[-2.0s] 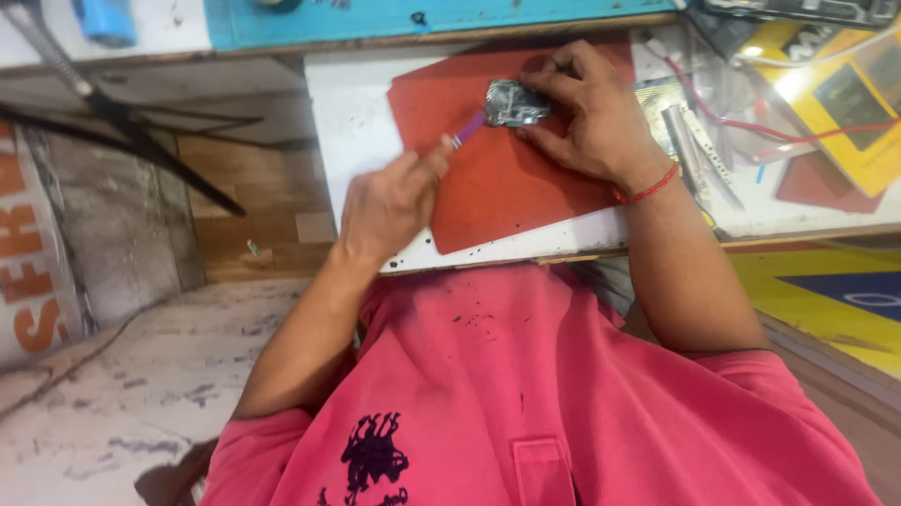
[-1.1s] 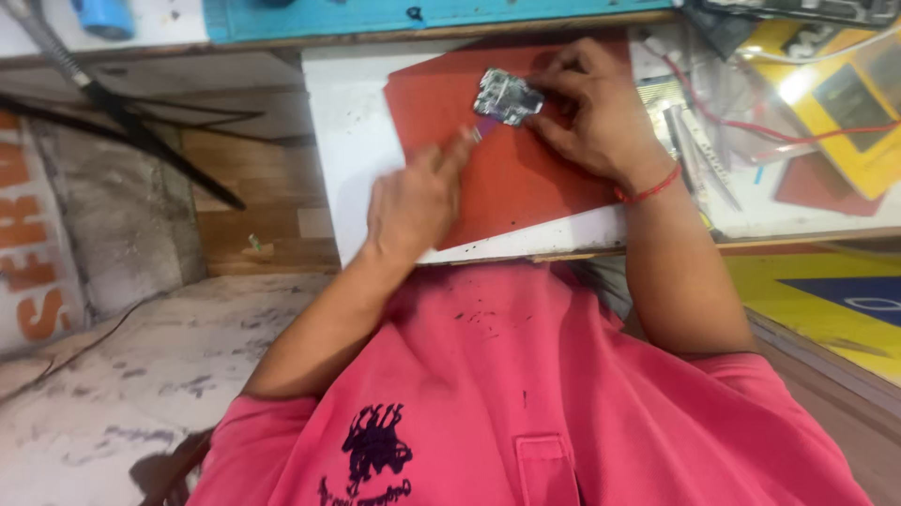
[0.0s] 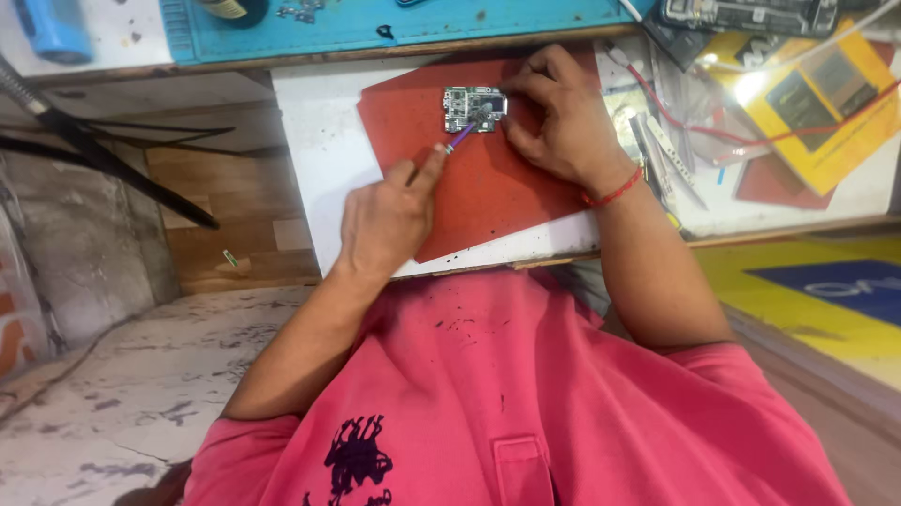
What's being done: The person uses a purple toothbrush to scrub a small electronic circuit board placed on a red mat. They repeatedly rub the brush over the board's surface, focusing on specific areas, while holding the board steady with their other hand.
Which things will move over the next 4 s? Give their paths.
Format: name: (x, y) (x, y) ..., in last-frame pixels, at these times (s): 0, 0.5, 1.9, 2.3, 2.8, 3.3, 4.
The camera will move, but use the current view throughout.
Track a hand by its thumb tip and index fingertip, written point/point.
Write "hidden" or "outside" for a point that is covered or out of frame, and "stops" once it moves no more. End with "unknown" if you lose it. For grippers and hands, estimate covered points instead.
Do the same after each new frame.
purple toothbrush: (453, 143) (450, 132) (454, 137) (463, 154) (441, 141) (429, 126) (444, 124)
right hand: (513, 118)/(510, 87) (518, 123)/(520, 94) (515, 123)/(511, 93) (514, 124)/(510, 94) (499, 137)/(502, 92) stops

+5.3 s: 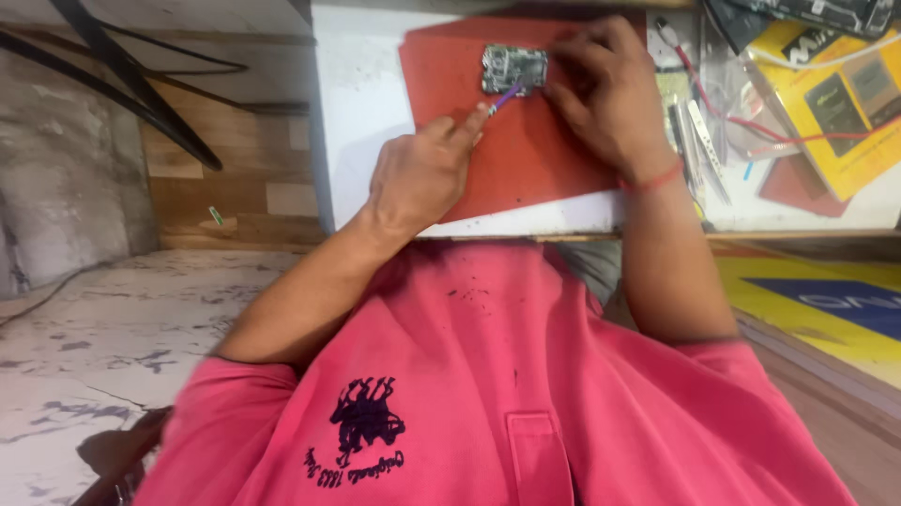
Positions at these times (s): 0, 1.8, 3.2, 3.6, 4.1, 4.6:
purple toothbrush: (496, 107) hidden hidden (564, 75) (535, 110) (534, 101)
small circuit board: (514, 70) hidden hidden (531, 90) stops
right hand: (553, 92)/(559, 58) (574, 175)/(557, 160) (556, 204)/(529, 167) (589, 141)/(558, 86) (584, 150)/(554, 98) (579, 147)/(549, 98)

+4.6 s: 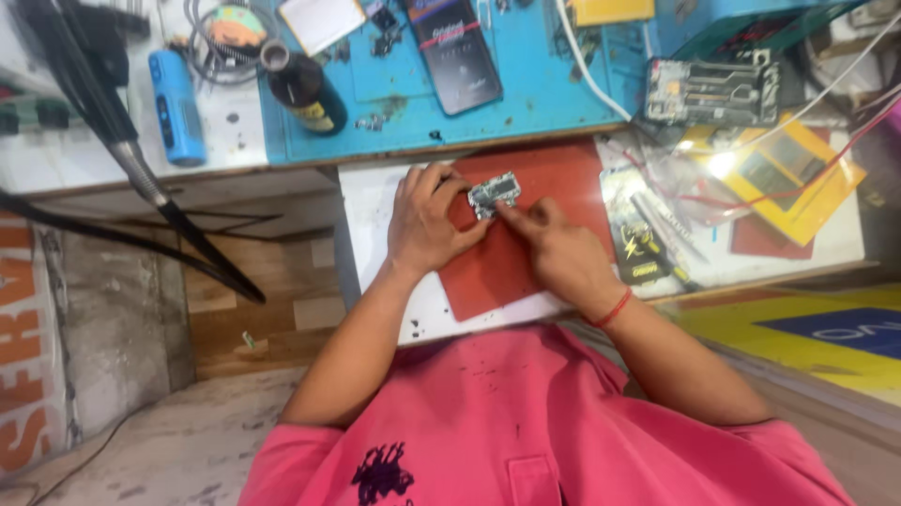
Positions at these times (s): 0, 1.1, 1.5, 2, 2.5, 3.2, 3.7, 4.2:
purple toothbrush: (497, 205) (491, 211) (508, 211) (491, 215) (503, 214) (513, 213) (521, 203) (508, 206)

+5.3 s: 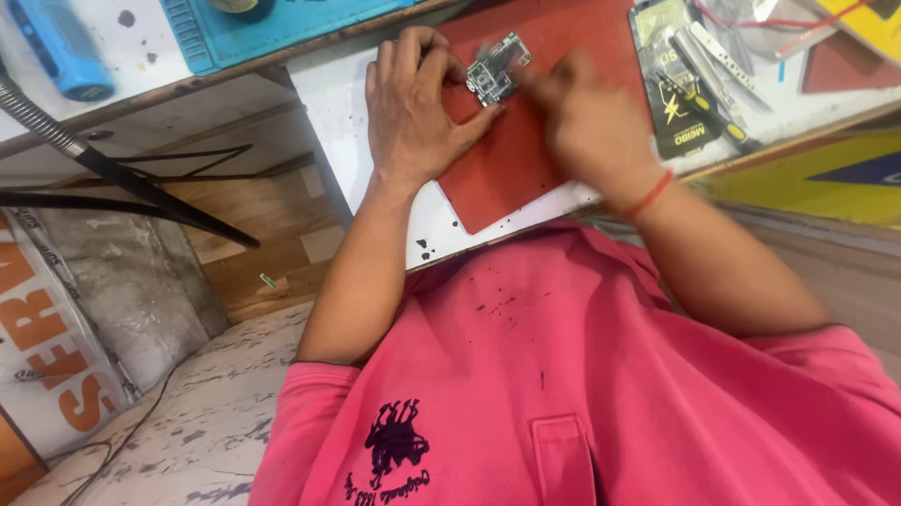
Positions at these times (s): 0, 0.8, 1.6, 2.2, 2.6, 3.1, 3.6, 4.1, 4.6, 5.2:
purple toothbrush: (518, 76) (511, 56) (504, 65) (498, 73) (499, 84) (483, 48) (504, 53) (524, 58) (508, 67) (508, 89)
small circuit board: (497, 69) (489, 74) hidden hidden (475, 64) (486, 50) (485, 67) (485, 83) (495, 69) (494, 66)
right hand: (553, 102)/(516, 57) (550, 122)/(509, 81) (569, 91)/(523, 62) (573, 90)/(514, 61) (561, 114)/(501, 73) (533, 108)/(484, 65) (543, 104)/(510, 72) (556, 113)/(520, 75) (558, 107)/(512, 74) (551, 121)/(499, 66)

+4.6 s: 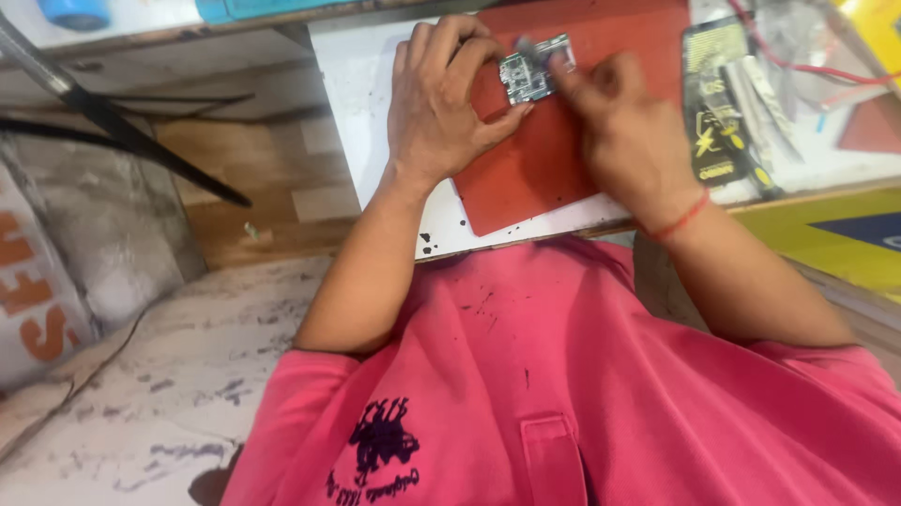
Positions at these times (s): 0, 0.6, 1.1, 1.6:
purple toothbrush: (548, 67) (547, 94) (546, 96) (574, 50)
right hand: (596, 117)/(552, 75) (588, 134)/(541, 68) (600, 125)/(558, 86) (602, 119)/(565, 69)

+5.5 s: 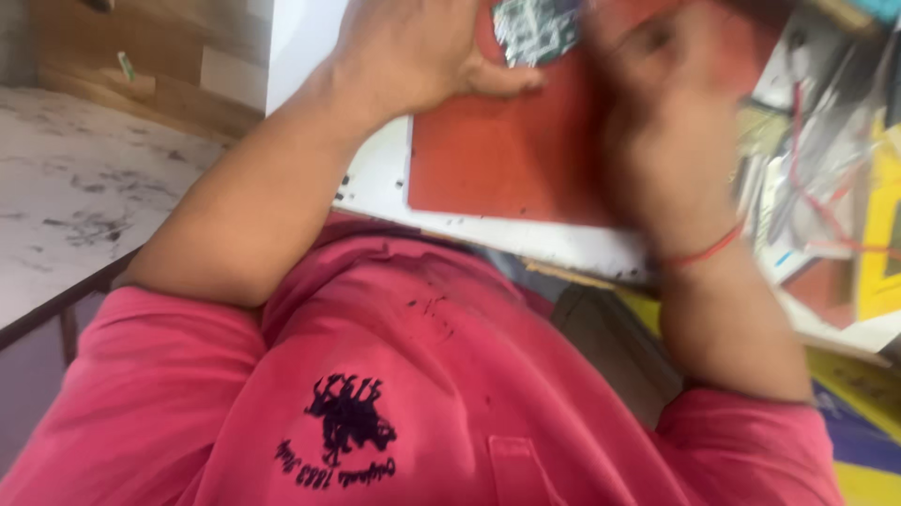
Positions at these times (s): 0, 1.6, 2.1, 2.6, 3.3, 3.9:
purple toothbrush: (588, 11) hidden (548, 89) (515, 70) (569, 78) (572, 76)
small circuit board: hidden hidden hidden hidden (541, 60) (561, 59)
right hand: (621, 91)/(566, 34) (639, 83)/(587, 28) (589, 112)/(534, 29) (555, 146)/(537, 82) (572, 147)/(565, 84) (582, 144)/(582, 72)

